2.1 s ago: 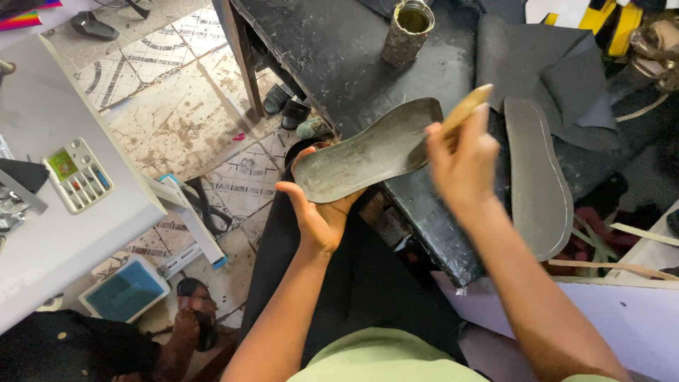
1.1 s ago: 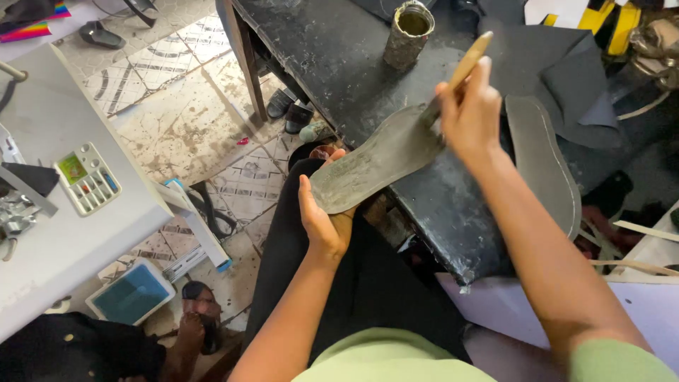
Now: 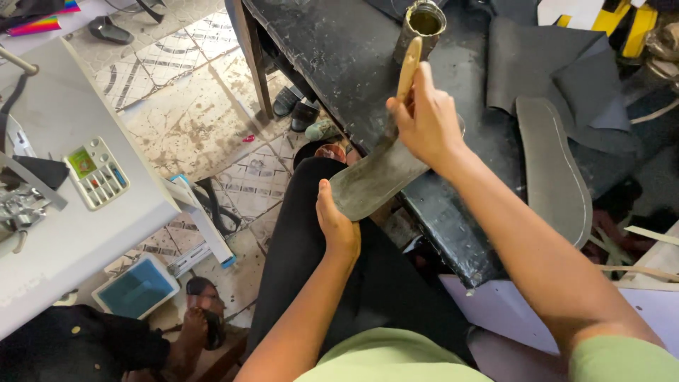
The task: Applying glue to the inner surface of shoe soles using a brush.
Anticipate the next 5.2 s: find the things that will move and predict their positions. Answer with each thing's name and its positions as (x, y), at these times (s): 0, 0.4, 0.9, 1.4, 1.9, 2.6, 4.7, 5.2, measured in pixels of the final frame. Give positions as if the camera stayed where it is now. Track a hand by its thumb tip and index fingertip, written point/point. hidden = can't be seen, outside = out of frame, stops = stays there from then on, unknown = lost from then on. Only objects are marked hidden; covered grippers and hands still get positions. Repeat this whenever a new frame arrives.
grey shoe sole: (390, 168) (392, 167) (404, 159) (407, 160) (413, 157) (411, 154) stops
wooden-handled glue brush: (405, 85) (412, 85) (515, 56) (457, 132) (496, 124) (474, 140) (420, 0) (438, 2)
left hand: (321, 183)/(347, 173) (322, 184)/(348, 174) (329, 184)/(358, 175) (336, 188)/(367, 174) (341, 188)/(364, 203) (337, 184)/(364, 176) (351, 192)/(376, 184) (348, 193)/(374, 183)
right hand: (404, 88)/(423, 67) (392, 102)/(412, 77) (487, 57)/(509, 39) (441, 138)/(466, 127) (470, 127)/(498, 120) (446, 147)/(474, 139) (413, 5)/outside outside

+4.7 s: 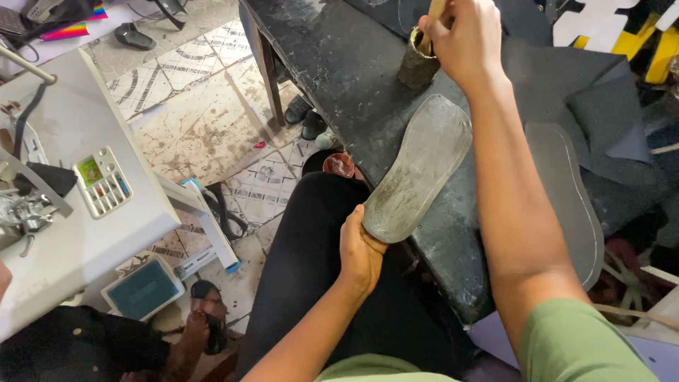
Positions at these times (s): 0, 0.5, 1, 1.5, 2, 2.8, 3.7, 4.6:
wooden-handled glue brush: (433, 17) (451, 19) (462, 18) hidden hidden (402, 204) (445, 195) (438, 224)
left hand: (356, 207)/(382, 200) (353, 208)/(380, 199) (355, 209)/(382, 200) (354, 210)/(381, 200) (369, 205)/(392, 192) (327, 207)/(396, 189) (355, 204)/(396, 190) (379, 208)/(398, 190)
right hand: (425, 22)/(437, 12) outside outside/(485, 3) outside outside (403, 214)/(401, 210) (447, 218)/(434, 207) (427, 232)/(438, 218)

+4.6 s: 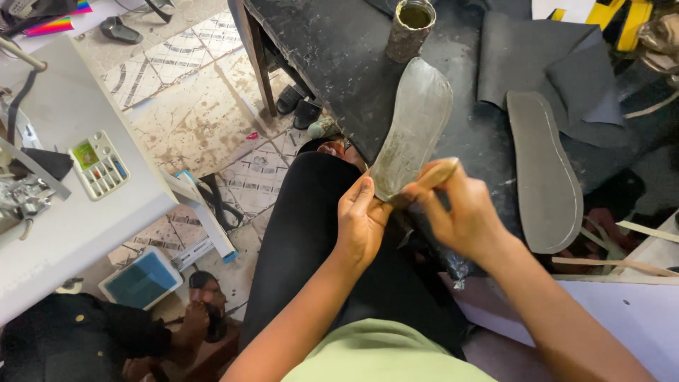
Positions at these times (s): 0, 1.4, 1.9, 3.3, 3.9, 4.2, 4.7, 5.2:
grey shoe sole: (414, 127) (416, 127) (414, 135) (423, 115) (408, 141) (388, 155) (281, 82) (324, 42)
wooden-handled glue brush: (422, 184) (394, 155) (412, 107) (454, 100) (472, 103) (537, 62) (514, 92) (499, 96)
left hand: (367, 176)/(386, 160) (334, 175)/(384, 160) (333, 174)/(385, 158) (383, 173)/(388, 164) (354, 192)/(359, 182) (321, 203)/(326, 195) (236, 159)/(236, 153) (326, 101)/(323, 98)
right hand: (412, 192)/(422, 178) (395, 152)/(399, 139) (405, 110)/(421, 99) (453, 93)/(462, 86) (477, 92)/(489, 80) (508, 63)/(519, 53) (507, 88)/(522, 90) (493, 91)/(500, 94)

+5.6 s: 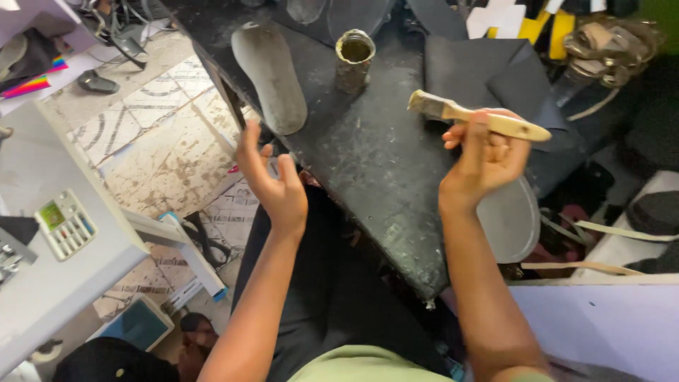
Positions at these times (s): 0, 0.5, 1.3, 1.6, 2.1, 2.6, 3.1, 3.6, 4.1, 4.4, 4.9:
grey shoe sole: (507, 208) (507, 208) (370, 174) (358, 152) stops
wooden-handled glue brush: (478, 118) outside (528, 72) outside (435, 23) (375, 36) (368, 48) (367, 51) (364, 51) (371, 42) (397, 45)
left hand: (281, 157)/(253, 122) (469, 205)/(498, 187) (389, 191)/(403, 163) (388, 155)/(380, 123) (367, 83)/(343, 41) (358, 78)/(341, 44) (355, 81)/(339, 44) (353, 80)/(341, 44) (350, 79)/(339, 42) (350, 78)/(338, 42) (347, 76)/(333, 38)
right hand: (475, 114)/(484, 112) outside/(659, 275) (551, 72)/(553, 74) outside/(444, 0) (449, 11)/(438, 20) (364, 27)/(376, 35) (357, 48)/(366, 46) (352, 53)/(361, 51) (351, 52)/(361, 51) (357, 45)/(366, 45) (408, 27)/(409, 37)

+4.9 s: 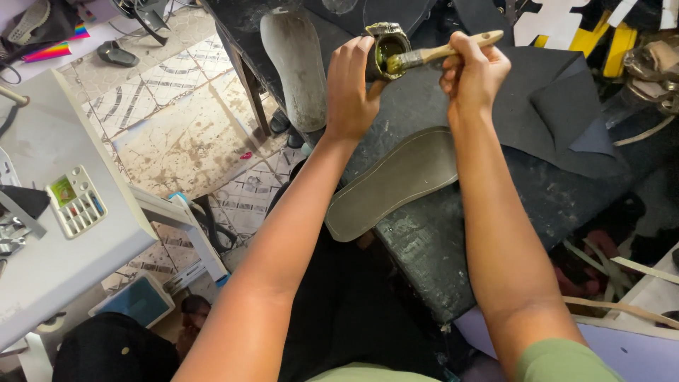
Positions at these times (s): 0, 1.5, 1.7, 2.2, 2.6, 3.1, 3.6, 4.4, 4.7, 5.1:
wooden-handled glue brush: (443, 51) hidden (497, 93) (479, 140) (361, 204) (382, 197) (428, 120) (415, 111) (411, 117) (457, 142)
left hand: (383, 80)/(374, 38) (393, 84)/(368, 48) (378, 105)/(367, 72) (303, 173)/(314, 162) (331, 211)/(359, 217) (337, 218)/(364, 229) (337, 221)/(365, 232) (341, 222)/(365, 231) (343, 223)/(364, 230) (329, 220)/(365, 223)
right hand: (459, 32)/(458, 44) outside (525, 82)/(517, 87) (477, 131)/(488, 135) (370, 207)/(376, 197) (394, 180)/(403, 176) (409, 135)/(419, 132) (405, 118)/(417, 116) (398, 127)/(406, 122) (468, 137)/(453, 141)

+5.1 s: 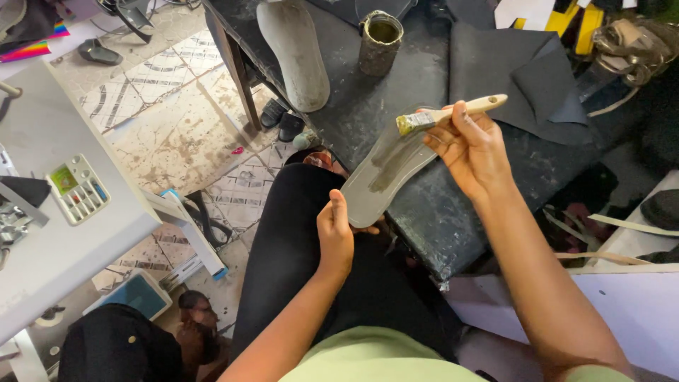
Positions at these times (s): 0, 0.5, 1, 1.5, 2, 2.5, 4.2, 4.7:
grey shoe sole: (395, 164) (403, 163) (414, 158) (411, 155) (410, 158) (410, 159) (406, 164) (407, 165)
wooden-handled glue brush: (451, 112) (490, 137) (417, 201) (439, 236) (416, 241) (423, 231) (400, 6) hidden
left hand: (335, 191)/(368, 196) (343, 184)/(375, 182) (350, 178)/(387, 169) (346, 173)/(384, 163) (345, 175)/(382, 165) (346, 177)/(384, 170) (344, 185)/(377, 177) (344, 185)/(380, 177)
right hand: (461, 107)/(447, 113) (487, 139)/(480, 130) (412, 204)/(411, 187) (439, 239)/(431, 221) (416, 242)/(414, 226) (421, 234)/(423, 215) outside unknown

